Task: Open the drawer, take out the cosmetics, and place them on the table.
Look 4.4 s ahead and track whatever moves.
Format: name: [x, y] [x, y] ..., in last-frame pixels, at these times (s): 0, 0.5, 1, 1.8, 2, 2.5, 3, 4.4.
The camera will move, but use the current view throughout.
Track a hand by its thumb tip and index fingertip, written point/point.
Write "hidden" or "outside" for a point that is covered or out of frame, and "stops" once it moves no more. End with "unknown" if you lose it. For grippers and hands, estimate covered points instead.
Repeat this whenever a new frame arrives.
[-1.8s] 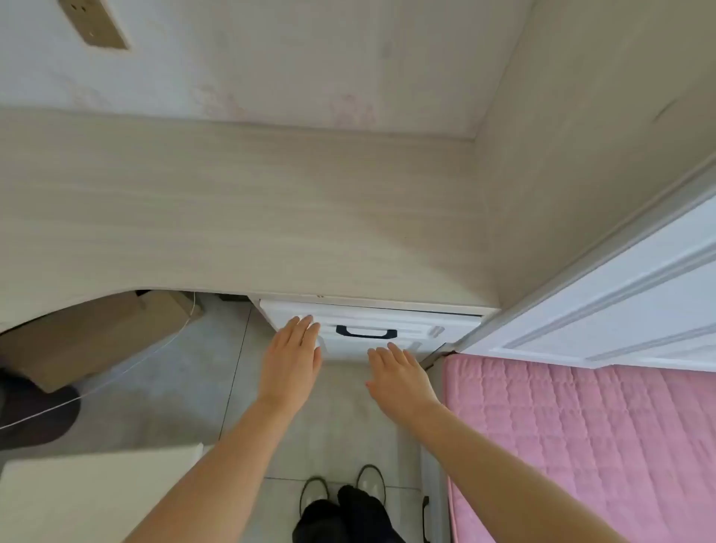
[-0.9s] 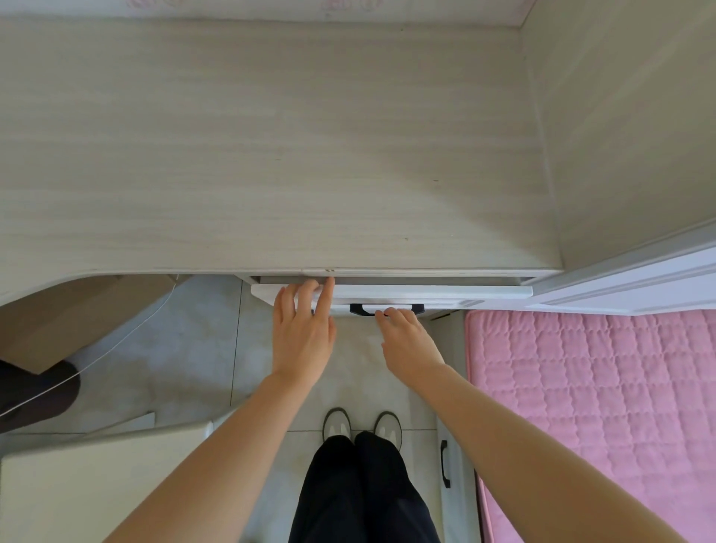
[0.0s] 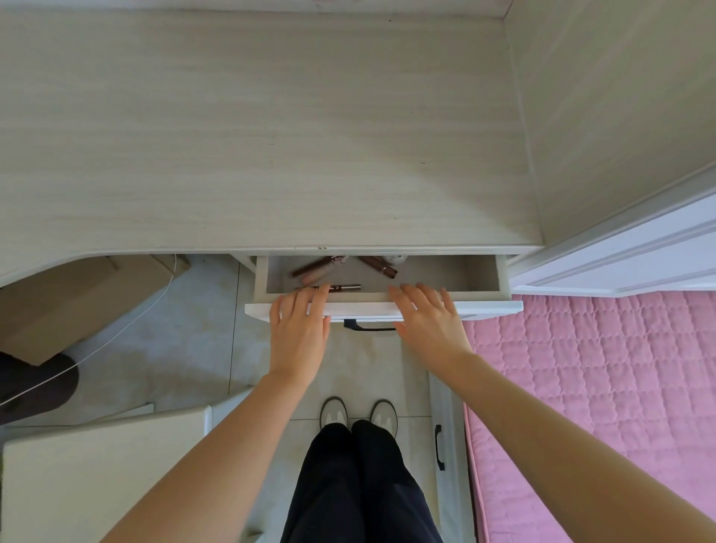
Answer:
white drawer with black handle: [383, 293] [384, 308] [386, 330] [386, 342] stops
round silver compact with ring: hidden [308, 309] [308, 309] [308, 309] [308, 309] [308, 308] [318, 312] [246, 219]
ornate blue and gold compact: hidden [393, 297] [393, 297] [393, 297] [393, 297] [388, 292] [383, 293] [329, 214]
left hand: [322, 318]/[321, 288] [322, 359]/[321, 331] [322, 419]/[323, 389] [320, 340]/[320, 331] [319, 321]/[314, 304] [317, 317]/[298, 295] [324, 327]/[315, 297] [249, 215]/[235, 199]
right hand: [408, 330]/[400, 294] [439, 375]/[407, 333] [443, 433]/[407, 393] [409, 348]/[407, 339] [406, 314]/[408, 308] [381, 306]/[406, 284] [388, 312]/[389, 275] [333, 222]/[338, 190]

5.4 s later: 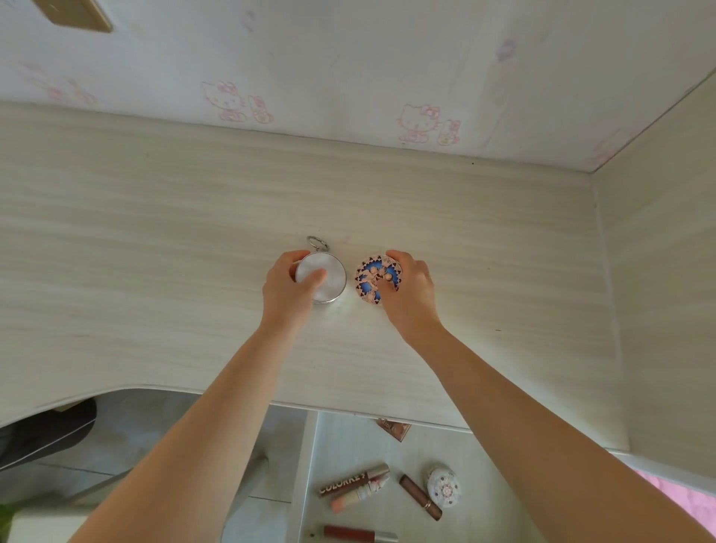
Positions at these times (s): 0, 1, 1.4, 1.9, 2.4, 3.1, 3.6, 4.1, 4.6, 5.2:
round silver compact with ring: [321, 277] [324, 272] [326, 254] stops
ornate blue and gold compact: [378, 279] [380, 278] [384, 264] stops
square brown eyeshadow palette: [394, 428] [394, 428] [394, 428] [394, 428] [394, 428] [401, 426] [398, 415] [401, 438] [396, 475] [361, 474]
small white patterned jar: [443, 487] [443, 487] [443, 487] [443, 487] [444, 488] [445, 489] [441, 482] [436, 493] [453, 505] [433, 489]
left hand: [321, 272]/[312, 255] [335, 293]/[331, 263] [331, 276]/[332, 247] [339, 307]/[336, 277] [371, 444]/[379, 427] [395, 440]/[394, 419] [405, 432]/[387, 402] [398, 444]/[396, 429] [404, 478]/[392, 449] [367, 473]/[352, 444]
right hand: [387, 277]/[389, 250] [372, 310]/[384, 272] [386, 299]/[386, 258] [391, 321]/[402, 276] [426, 470]/[434, 432] [444, 506]/[458, 469] [434, 489]/[454, 470] [429, 504]/[447, 469] [436, 513]/[455, 484] [413, 497]/[439, 466]

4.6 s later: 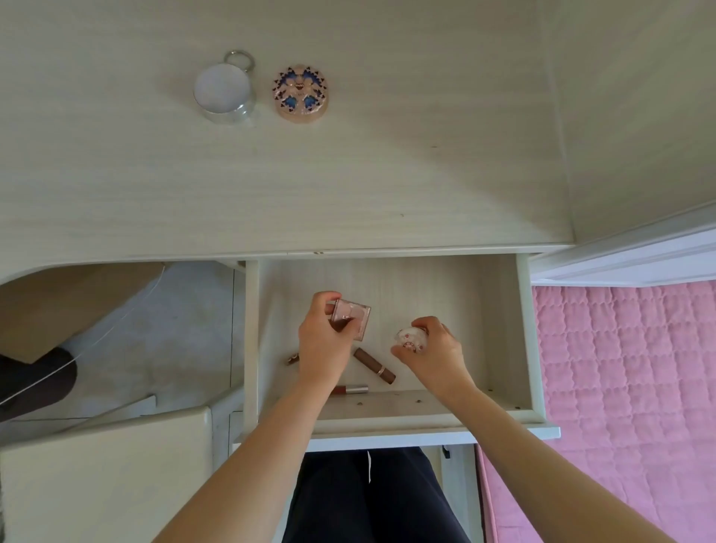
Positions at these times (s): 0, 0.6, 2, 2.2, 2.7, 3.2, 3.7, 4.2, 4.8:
square brown eyeshadow palette: [350, 319] [294, 296] [238, 196] [233, 190] [238, 171] [235, 147] stops
small white patterned jar: [412, 339] [371, 297] [298, 181] [294, 178] [296, 165] [296, 142] stops
pair of bronze and peach lip gloss tubes: [293, 358] [293, 358] [293, 358] [293, 358] [293, 358] [293, 358] [293, 358] [293, 358] [330, 345]
left hand: [358, 319]/[343, 295] [302, 295]/[278, 266] [244, 190]/[209, 174] [241, 194]/[210, 164] [250, 190]/[249, 165] [246, 167]/[245, 143] [270, 229]/[276, 201] [318, 352]/[324, 331] [313, 341]/[316, 328]
right hand: [393, 345]/[412, 321] [348, 303]/[374, 273] [282, 165]/[311, 164] [282, 160]/[309, 139] [303, 198]/[295, 145] [298, 179]/[295, 124] [325, 211]/[330, 160] [368, 354]/[360, 317] [358, 372]/[363, 358]

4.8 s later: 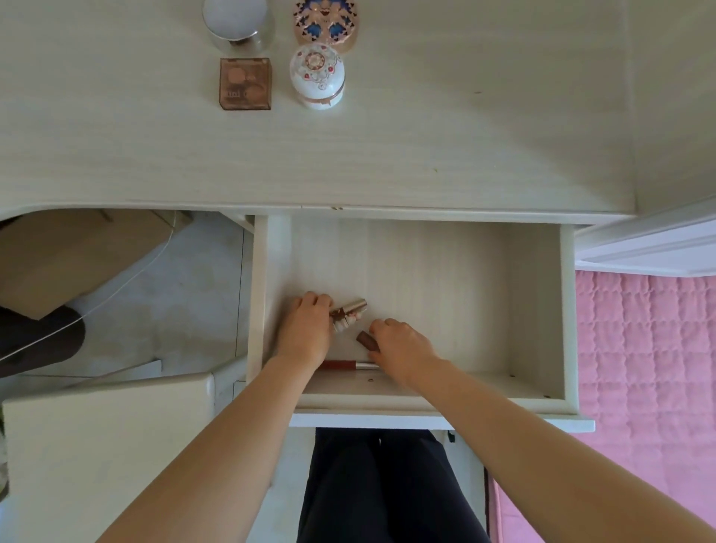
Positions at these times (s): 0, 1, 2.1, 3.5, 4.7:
pair of bronze and peach lip gloss tubes: [342, 317] [345, 316] [339, 289] [349, 212] [409, 46]
pair of red and brown lipstick tubes: [365, 350] [359, 357] [381, 345] [413, 234] [433, 71]
left hand: [324, 312]/[328, 299] [353, 327]/[339, 312] [343, 303]/[341, 308] [356, 217]/[365, 234] [408, 47]/[404, 70]
right hand: [370, 347]/[377, 334] [365, 360]/[362, 358] [391, 355]/[382, 347] [406, 237]/[409, 232] [427, 63]/[438, 66]

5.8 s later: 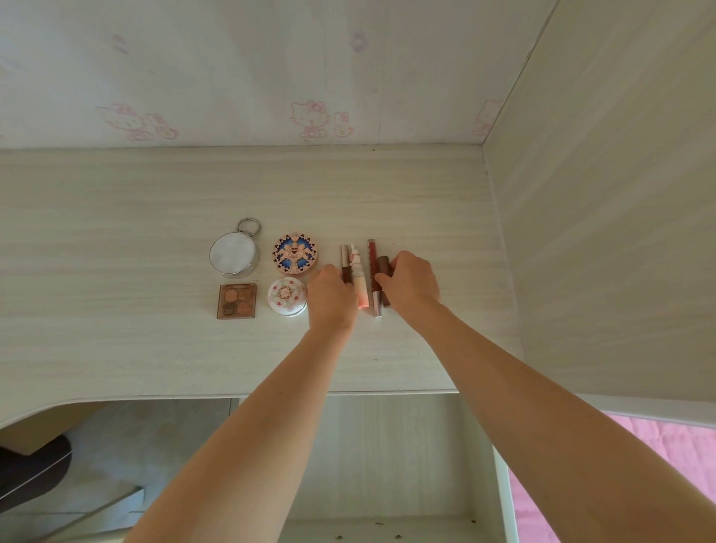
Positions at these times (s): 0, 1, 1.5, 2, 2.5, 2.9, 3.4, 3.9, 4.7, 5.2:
white drawer with black handle: [380, 472] [380, 472] [380, 472] [374, 466] [375, 465] [373, 453] [371, 429] [369, 419] [369, 416] [368, 404]
left hand: [340, 283]/[341, 281] [317, 461]/[318, 431] outside/[324, 542] outside outside outside/[323, 518] [317, 483]/[324, 453] [323, 453]/[326, 441] [293, 436]/[296, 435] [286, 407]/[297, 408]
right hand: [380, 273]/[392, 271] [375, 452]/[375, 415] outside outside/[400, 542] outside/[401, 542] outside/[398, 505] [419, 485]/[394, 446] [419, 462]/[395, 421] [445, 428]/[443, 426] [448, 413]/[440, 404]

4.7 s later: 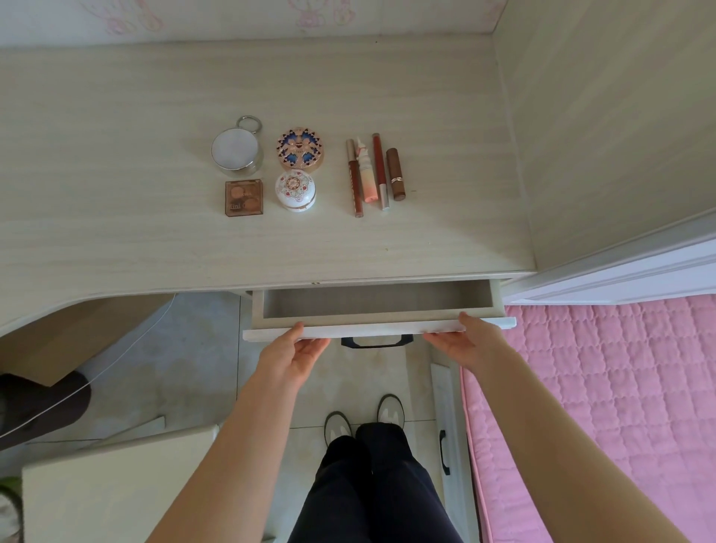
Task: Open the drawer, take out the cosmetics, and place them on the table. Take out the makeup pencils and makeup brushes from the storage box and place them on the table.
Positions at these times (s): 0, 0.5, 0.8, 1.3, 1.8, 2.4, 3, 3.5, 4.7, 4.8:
white drawer with black handle: [378, 315] [377, 303] [376, 296] [376, 294] [373, 293] [373, 293] [373, 293] [373, 293] hidden hidden
left hand: [308, 326]/[311, 326] [300, 302]/[310, 302] [297, 293]/[309, 293] [297, 288]/[312, 286] [309, 294]/[313, 293] [356, 374]/[362, 354] outside/[452, 538] outside outside outside
right hand: [452, 317]/[450, 319] [455, 303]/[447, 297] [460, 299]/[446, 296] [460, 295]/[442, 284] [450, 293]/[437, 288] [438, 398]/[441, 376] outside outside outside outside

